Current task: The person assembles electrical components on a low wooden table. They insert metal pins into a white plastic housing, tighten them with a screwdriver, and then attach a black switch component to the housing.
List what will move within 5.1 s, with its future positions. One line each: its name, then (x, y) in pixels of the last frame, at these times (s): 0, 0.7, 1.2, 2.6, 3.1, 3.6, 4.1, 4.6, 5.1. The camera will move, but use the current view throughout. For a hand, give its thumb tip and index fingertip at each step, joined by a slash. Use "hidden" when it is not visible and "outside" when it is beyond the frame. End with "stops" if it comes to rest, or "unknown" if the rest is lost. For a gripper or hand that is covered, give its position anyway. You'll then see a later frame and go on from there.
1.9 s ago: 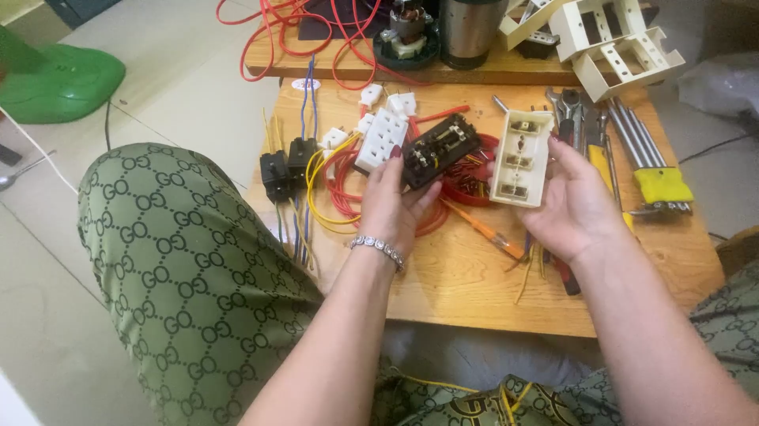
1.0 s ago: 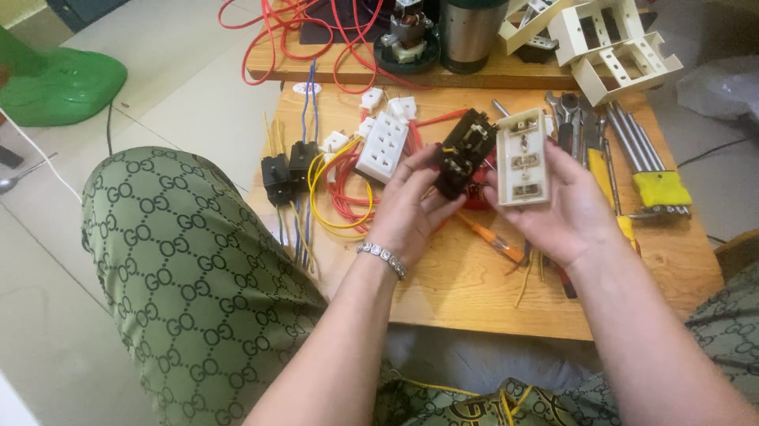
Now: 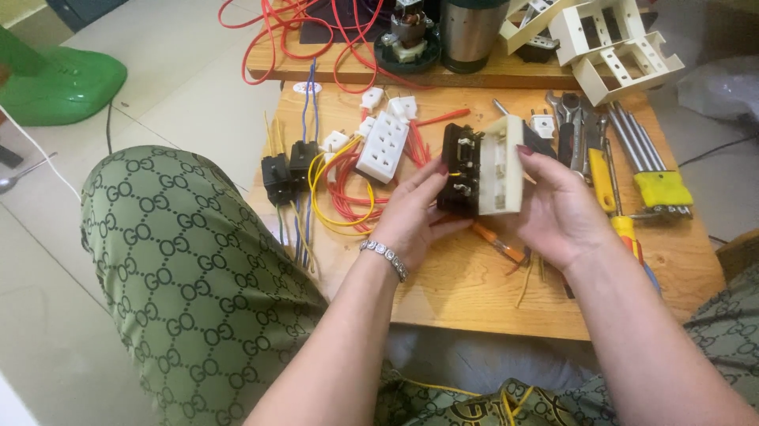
cream socket cover: (502, 166) (482, 164) (487, 160) (491, 169) (487, 163) (468, 159) (479, 167) (481, 172) (484, 170)
black socket base: (460, 169) (460, 165) (460, 164) (467, 172) (465, 169) (443, 162) hidden hidden hidden
left hand: (443, 174)/(444, 156) (464, 177)/(460, 155) (471, 180)/(466, 157) (470, 175)/(468, 161) (471, 177)/(469, 159) (451, 167)/(446, 153) (478, 174)/(462, 150) (482, 180)/(467, 157) (488, 176)/(469, 155)
right hand: (519, 149)/(509, 147) (479, 157)/(515, 138) (471, 157)/(516, 127) (476, 156)/(511, 148) (487, 138)/(515, 131) (515, 130)/(514, 138) (476, 161)/(481, 155) (493, 155)/(488, 154) (498, 151)/(495, 149)

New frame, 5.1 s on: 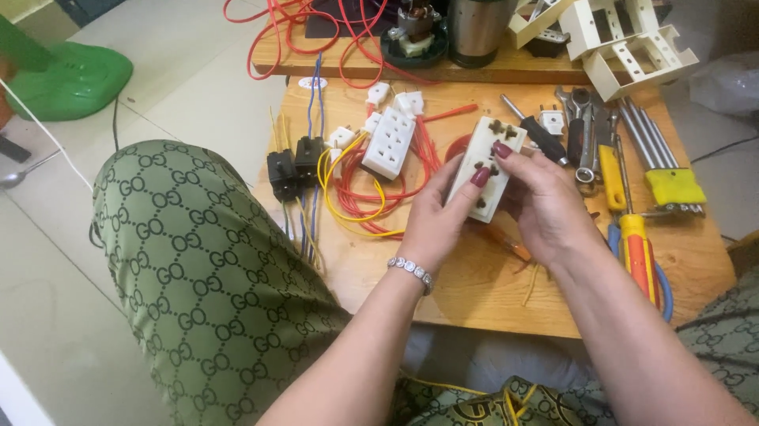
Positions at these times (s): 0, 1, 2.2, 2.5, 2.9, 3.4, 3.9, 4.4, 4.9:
cream socket cover: (486, 169) (482, 151) (412, 177) (427, 180) (439, 190) (436, 192) (437, 190) (441, 192) (444, 192)
black socket base: hidden (445, 172) (379, 164) (394, 164) hidden hidden hidden hidden hidden
left hand: (490, 174)/(470, 154) (475, 176)/(441, 166) (414, 154)/(401, 155) (422, 157)/(419, 162) (426, 170)/(430, 165) (434, 165)/(418, 172) (435, 162)/(420, 170) (444, 163)/(424, 171) (442, 163)/(429, 170)
right hand: (500, 149)/(497, 148) (489, 146)/(473, 150) (518, 193)/(519, 180) (537, 194)/(540, 182) (535, 189)/(530, 182) (542, 183)/(521, 181) (519, 182)/(498, 169) (517, 173)/(493, 156) (517, 171)/(489, 170)

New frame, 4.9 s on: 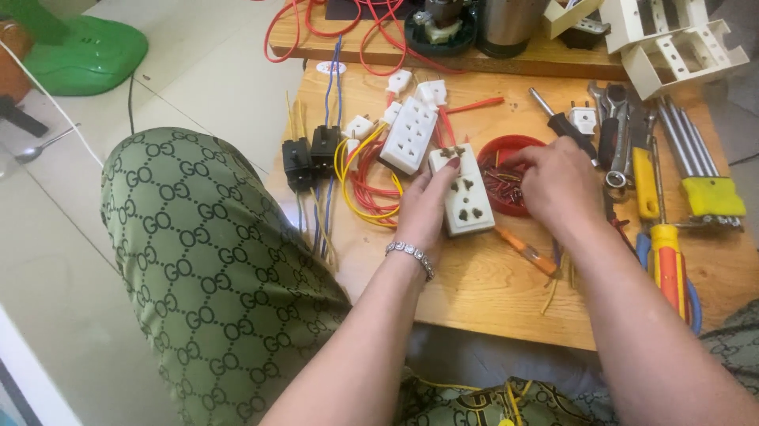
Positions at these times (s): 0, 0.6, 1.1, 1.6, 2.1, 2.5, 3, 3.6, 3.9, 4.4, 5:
left hand: (464, 159)/(447, 164) (458, 162)/(440, 164) (461, 161)/(445, 165) (468, 163)/(453, 166) (454, 172)/(456, 169) stops
right hand: (541, 170)/(511, 167) (574, 181)/(544, 181) (541, 183)/(520, 180) (510, 175)/(511, 169) (544, 156)/(534, 143) (540, 162)/(542, 155) (541, 174)/(545, 172) (558, 166)/(560, 186) (545, 183)/(557, 189) (566, 188)/(561, 176) (570, 170)/(570, 167)

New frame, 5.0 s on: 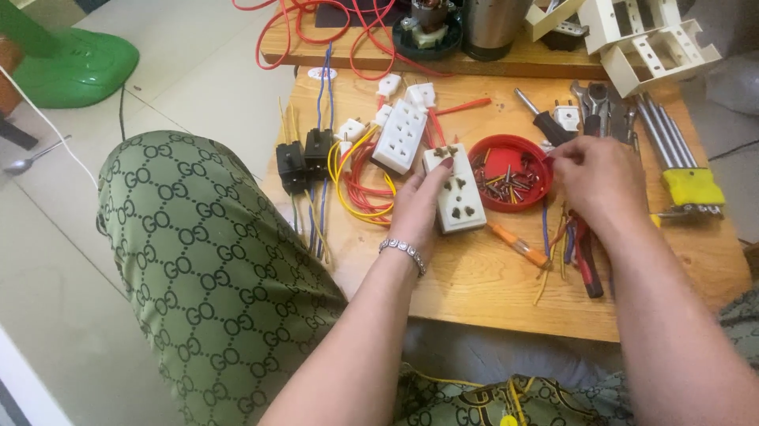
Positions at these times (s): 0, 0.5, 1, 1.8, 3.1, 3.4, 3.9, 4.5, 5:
cream socket cover: (455, 188) (455, 188) (456, 188) (455, 187) (441, 179) stops
left hand: (444, 167)/(449, 167) (444, 170)/(447, 168) (446, 168)/(451, 166) (456, 156)/(442, 164) (446, 150)/(421, 161) (444, 145)/(411, 149) stops
right hand: (559, 164)/(558, 162) (546, 180)/(542, 181) (530, 150)/(521, 155) (475, 190)/(477, 193) (461, 195)/(468, 181) (458, 196)/(464, 193) (453, 178)/(468, 206) (459, 187)/(466, 205) (456, 187)/(466, 197)

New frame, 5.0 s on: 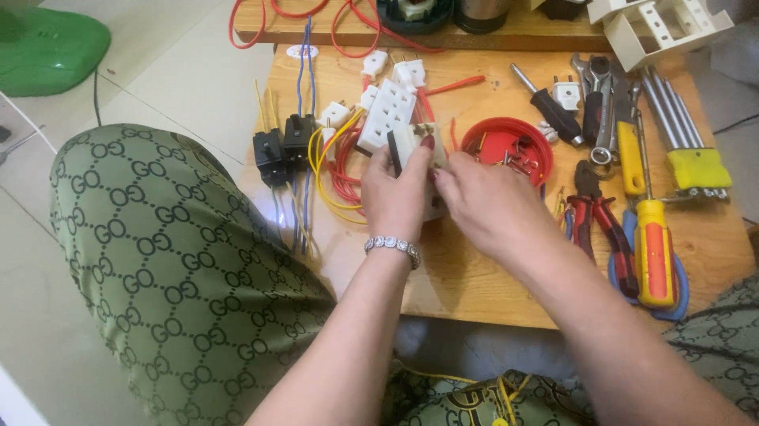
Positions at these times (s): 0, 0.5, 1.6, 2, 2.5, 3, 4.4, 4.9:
cream socket cover: (423, 169) (423, 173) (425, 171) (437, 168) (446, 176) stops
black socket base: (395, 156) (396, 159) (395, 156) (401, 153) (411, 160) stops
left hand: (428, 139)/(399, 142) (432, 144)/(402, 144) (431, 142)/(400, 145) (421, 144)/(422, 146) (434, 151)/(438, 157) (434, 152)/(437, 155) (445, 146)/(424, 155) (444, 147)/(419, 152)
right hand: (443, 181)/(455, 191) (452, 188)/(452, 187) (445, 195)/(450, 187) (538, 162)/(538, 160) (559, 150)/(559, 148) (537, 167)/(535, 160) (465, 185)/(460, 172) (461, 191)/(480, 200)

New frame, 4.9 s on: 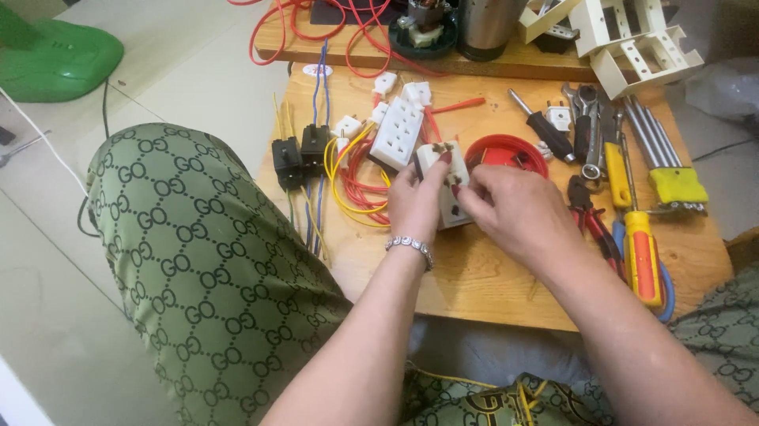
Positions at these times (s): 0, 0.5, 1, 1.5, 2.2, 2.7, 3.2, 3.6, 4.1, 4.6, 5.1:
cream socket cover: (446, 185) (445, 185) (444, 187) (444, 187) (444, 185) (451, 186) (450, 186) (453, 187) (453, 186) (457, 188) (462, 190)
black socket base: (417, 167) (418, 169) (419, 170) (419, 169) (418, 168) (420, 167) (421, 168) (424, 168) (424, 168) (431, 166) (435, 166)
small metal screw: hidden hidden hidden hidden hidden hidden hidden hidden (524, 157) (469, 149) (471, 147)
left hand: (450, 156)/(424, 162) (453, 158)/(426, 159) (454, 158)/(427, 159) (452, 161)/(429, 161) (455, 162)/(433, 161) (457, 161)/(433, 161) (448, 164)/(434, 164) (450, 162)/(437, 165) (462, 161)/(437, 163) (473, 166)/(444, 161) (480, 166)/(457, 156)
right hand: (465, 196)/(482, 206) (464, 203)/(475, 204) (464, 199)/(478, 209) (466, 201)/(480, 203) (460, 200)/(474, 206) (504, 177)/(501, 181) (520, 195)/(529, 195) (508, 195)/(527, 199) (537, 165)/(537, 155) (485, 157)/(483, 151) (484, 146)/(484, 147)

